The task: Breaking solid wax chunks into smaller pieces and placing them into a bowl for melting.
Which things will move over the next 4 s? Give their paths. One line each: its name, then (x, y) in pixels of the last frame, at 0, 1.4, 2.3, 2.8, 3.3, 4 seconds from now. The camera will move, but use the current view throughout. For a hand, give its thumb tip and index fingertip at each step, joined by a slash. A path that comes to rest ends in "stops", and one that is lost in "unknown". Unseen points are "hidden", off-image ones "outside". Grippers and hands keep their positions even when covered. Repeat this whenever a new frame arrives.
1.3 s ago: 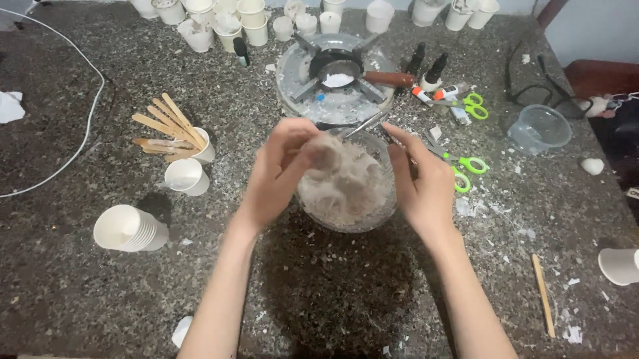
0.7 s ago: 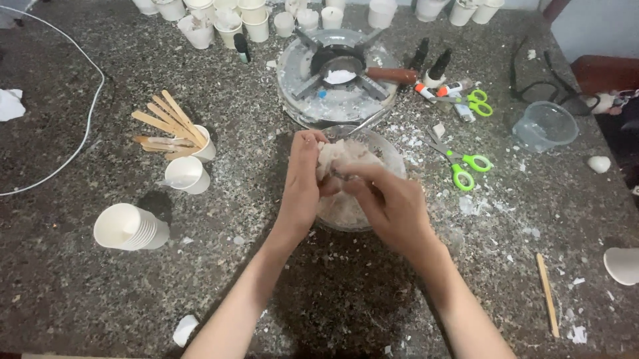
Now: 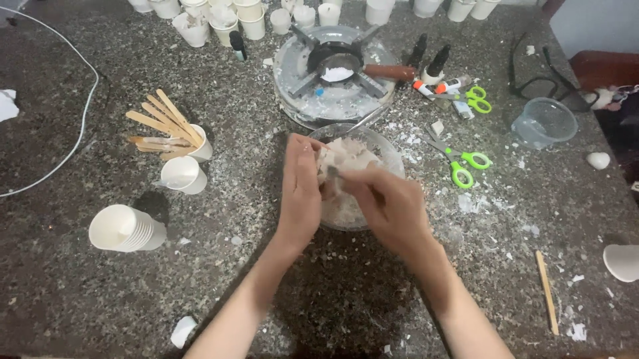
small metal blade: (334, 174) (350, 160) stops
left hand: (308, 146)/(325, 159) (342, 167)/(328, 132) (336, 168)/(320, 133) stops
right hand: (350, 178)/(337, 179) (366, 168)/(358, 164) (362, 173)/(353, 171) stops

